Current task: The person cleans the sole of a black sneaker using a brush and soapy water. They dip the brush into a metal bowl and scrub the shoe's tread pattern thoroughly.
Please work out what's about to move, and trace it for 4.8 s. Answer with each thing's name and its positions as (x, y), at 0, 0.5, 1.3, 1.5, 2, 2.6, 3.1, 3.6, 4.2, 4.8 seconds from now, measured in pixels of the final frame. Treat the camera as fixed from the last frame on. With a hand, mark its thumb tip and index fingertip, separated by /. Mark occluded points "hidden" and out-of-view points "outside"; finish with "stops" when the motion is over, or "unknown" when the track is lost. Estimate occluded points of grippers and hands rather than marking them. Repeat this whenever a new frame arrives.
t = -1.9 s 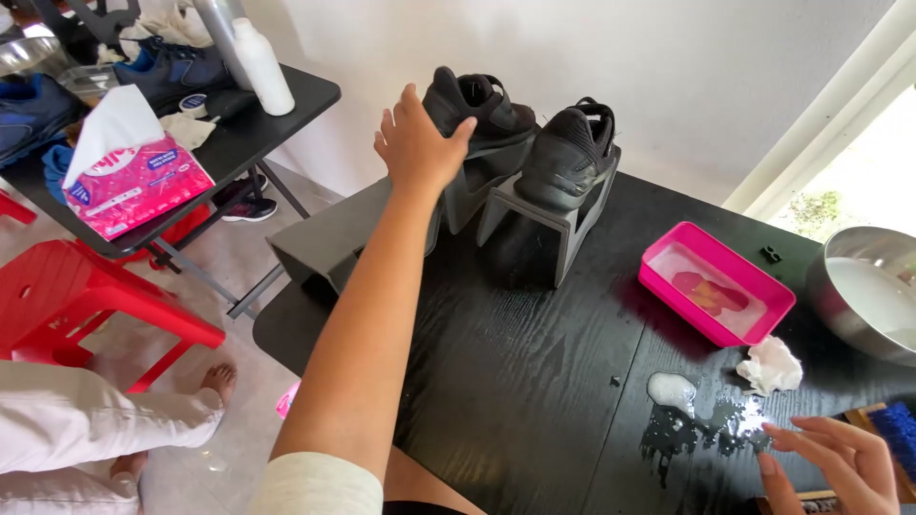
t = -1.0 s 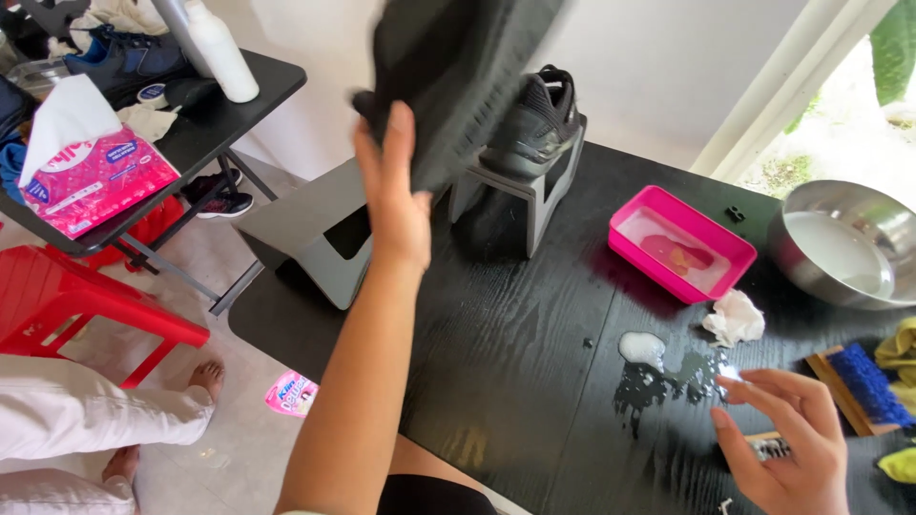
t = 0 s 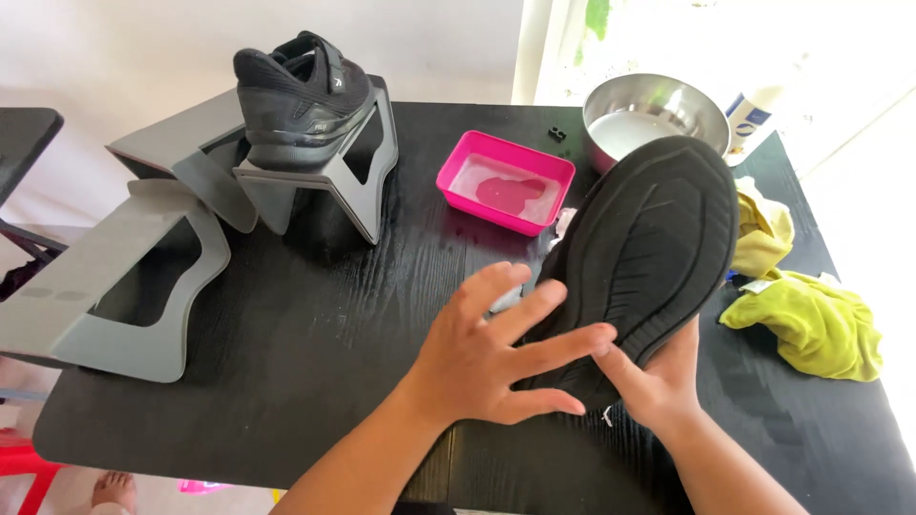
black sneaker: (637, 272) (604, 278) (545, 291) (448, 236) (398, 249) (411, 279) (411, 293) (451, 333) (457, 359) (455, 333)
wooden brush with dark bristles: (629, 343) (629, 343) (629, 343) (629, 343) (628, 334) (618, 307) (620, 291) stops
left hand: (586, 411)/(602, 334) (529, 323)/(481, 212) (509, 319)/(492, 247) (426, 244)/(453, 223) (359, 264)/(389, 227) (394, 264)/(405, 245) (404, 284)/(418, 257) (462, 338)/(465, 280) (475, 353)/(490, 296) (457, 315)/(466, 281)
right hand: (600, 336)/(646, 267) (582, 335)/(629, 271) (659, 365)/(584, 253) (635, 290)/(627, 261) (633, 353)/(631, 323) (619, 331)/(637, 296) (609, 311)/(642, 289) (522, 409)/(529, 327) (514, 441)/(484, 370) (676, 285)/(712, 256)

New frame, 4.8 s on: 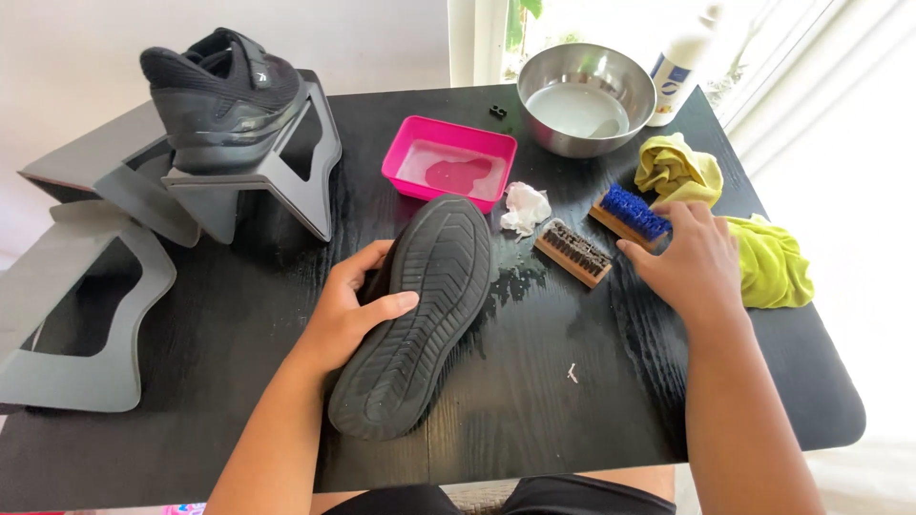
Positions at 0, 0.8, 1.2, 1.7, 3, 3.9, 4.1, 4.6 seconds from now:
black sneaker: (415, 315) (394, 284) (391, 278) stops
wooden brush with blue bristles: (631, 217) (634, 135) (540, 72) (561, 56) (601, 54) (580, 110) (580, 108) (599, 63)
left hand: (414, 296)/(420, 263) (373, 264)/(374, 239) (368, 257)/(371, 230) (366, 257)/(371, 236) stops
right hand: (623, 242)/(653, 211) (666, 118)/(663, 99) (564, 14)/(531, 33) outside/(546, 20) (597, 45)/(603, 43) (576, 129)/(586, 98) (577, 128)/(587, 96) (592, 73)/(611, 39)

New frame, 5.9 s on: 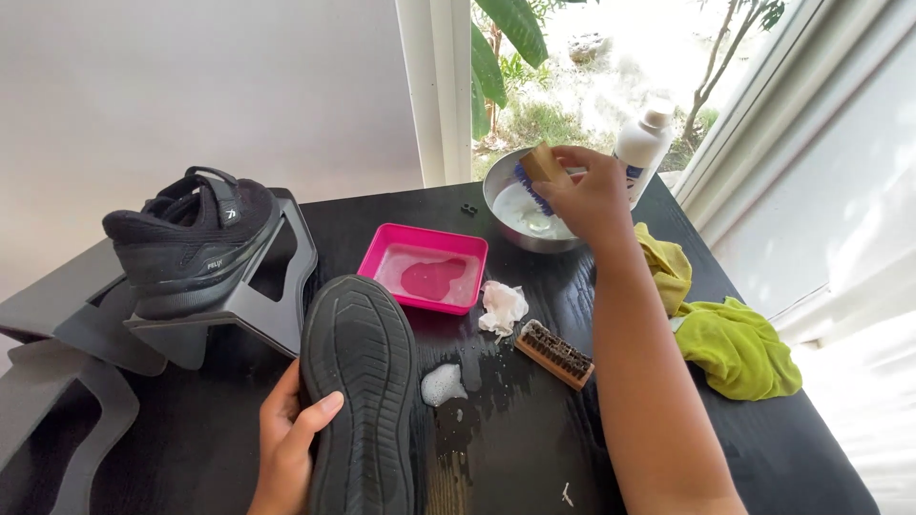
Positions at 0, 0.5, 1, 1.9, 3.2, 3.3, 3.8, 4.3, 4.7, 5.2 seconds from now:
wooden brush with blue bristles: (542, 176) (541, 173) (552, 169) (555, 166) (428, 268) (430, 264) (430, 259) (426, 265) (426, 258) (430, 245)
left hand: (337, 395)/(349, 366) (337, 398)/(349, 362) (338, 397)/(348, 364) (334, 396)/(345, 369) (330, 384)/(328, 376) stops
right hand: (534, 186)/(550, 151) (536, 180)/(546, 144) (547, 180)/(557, 150) (552, 167)/(564, 141) (439, 286)/(437, 255) (439, 283)/(440, 252) (439, 280)/(438, 248) (438, 286)/(435, 254) (438, 280)/(432, 246) (434, 266)/(433, 234)

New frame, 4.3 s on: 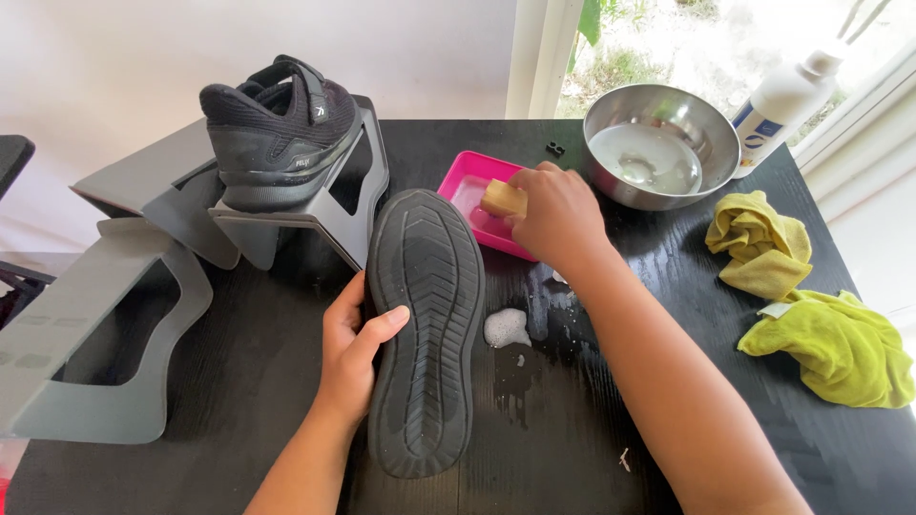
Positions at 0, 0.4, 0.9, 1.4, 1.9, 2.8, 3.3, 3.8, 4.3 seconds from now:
wooden brush with blue bristles: (504, 200) (507, 192) (515, 178) (512, 181) (512, 192) (522, 171) (517, 173) (520, 165) (522, 152)
right hand: (513, 224)/(515, 190) (516, 218)/(514, 180) (517, 201)/(521, 165) (513, 202)/(521, 167) (519, 213)/(523, 181) (526, 196)/(529, 155) (520, 196)/(522, 154) (522, 189)/(523, 148) (522, 178)/(527, 134)

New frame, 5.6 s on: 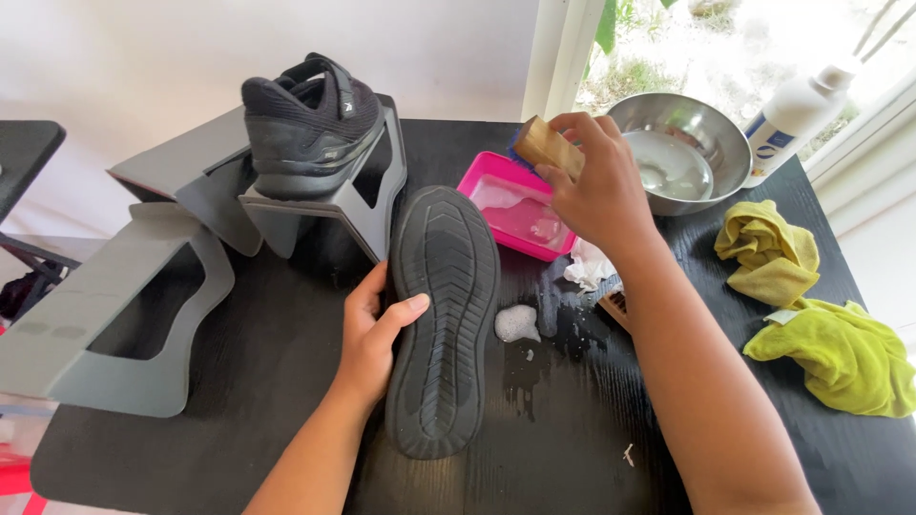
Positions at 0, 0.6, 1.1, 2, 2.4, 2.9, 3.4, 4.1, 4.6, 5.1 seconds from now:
black sneaker: (442, 322) (437, 320) (452, 363) (411, 371) (413, 376) (407, 384) (412, 379) (412, 377) (415, 374) (410, 385)
wooden brush with blue bristles: (545, 150) (543, 178) (569, 207) (539, 314) (489, 328) (449, 317) (466, 298) (464, 301) (483, 286) (461, 321)
left hand: (431, 293)/(431, 276) (426, 288)/(424, 275) (457, 328)/(455, 278) (427, 328)/(425, 291) (440, 336)/(430, 288) (439, 331)/(435, 294) (432, 329)/(432, 312) (426, 328)/(425, 304) (426, 335)/(424, 308) (427, 346)/(425, 319)
right hand: (543, 172)/(553, 129) (542, 198)/(547, 160) (583, 189)/(575, 154) (546, 307)/(539, 255) (486, 324)/(474, 272) (446, 331)/(435, 296) (465, 312)/(458, 279) (465, 312)/(458, 290) (479, 300)/(469, 260) (457, 331)/(439, 294)

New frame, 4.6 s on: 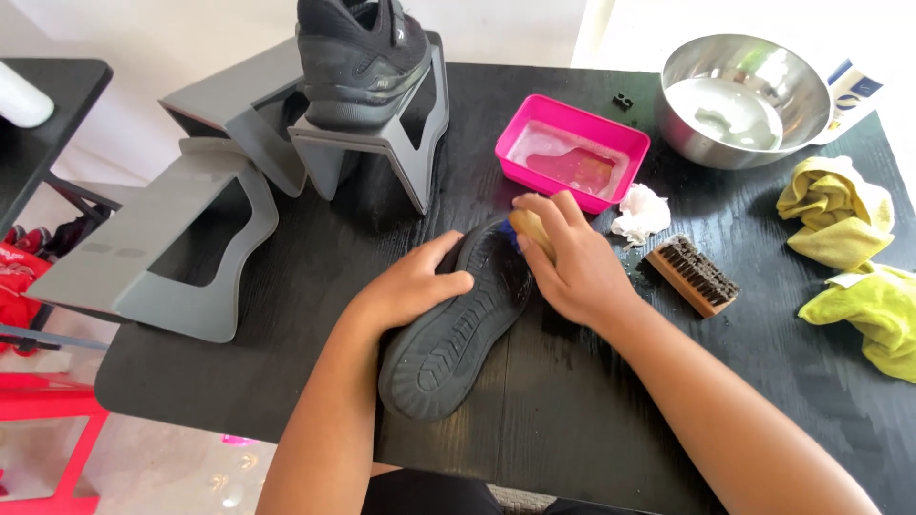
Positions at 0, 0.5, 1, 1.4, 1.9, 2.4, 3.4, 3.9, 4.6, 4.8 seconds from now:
wooden brush with blue bristles: (528, 232) (506, 264) (521, 238) (528, 230) (506, 265) (527, 242) (526, 240) (511, 268) (505, 255) (515, 261)
left hand: (468, 278)/(463, 255) (467, 290)/(464, 265) (465, 288)/(465, 261) (487, 289)/(485, 258) (469, 291)/(466, 263) (477, 287)/(475, 259) (467, 286)/(468, 259) (468, 288)/(469, 259) (465, 287)/(462, 263) (475, 287)/(471, 261)
right hand: (523, 246)/(515, 204) (502, 273)/(485, 236) (517, 248)/(509, 214) (524, 238)/(516, 198) (506, 279)/(485, 243) (525, 253)/(517, 214) (522, 254)/(511, 216) (512, 286)/(497, 249) (508, 270)/(497, 247) (516, 272)/(506, 243)

